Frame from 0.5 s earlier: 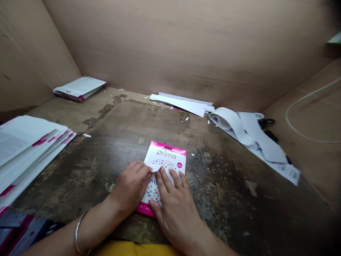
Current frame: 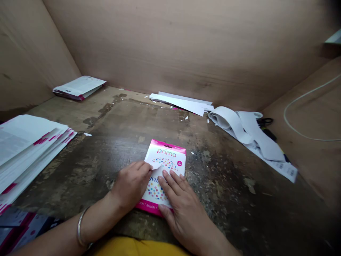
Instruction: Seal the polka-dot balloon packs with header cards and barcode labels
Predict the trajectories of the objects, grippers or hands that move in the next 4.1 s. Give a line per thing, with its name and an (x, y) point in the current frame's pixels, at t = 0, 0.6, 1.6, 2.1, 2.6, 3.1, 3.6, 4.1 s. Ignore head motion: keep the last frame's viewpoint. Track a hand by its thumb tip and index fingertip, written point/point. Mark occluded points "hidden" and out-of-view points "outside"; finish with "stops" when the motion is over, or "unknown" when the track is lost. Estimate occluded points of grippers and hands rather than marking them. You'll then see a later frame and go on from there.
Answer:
white barcode label: hidden hidden hidden hidden outside (158, 169) stops
right hand: (163, 205)/(160, 178) (148, 204)/(153, 173) unknown

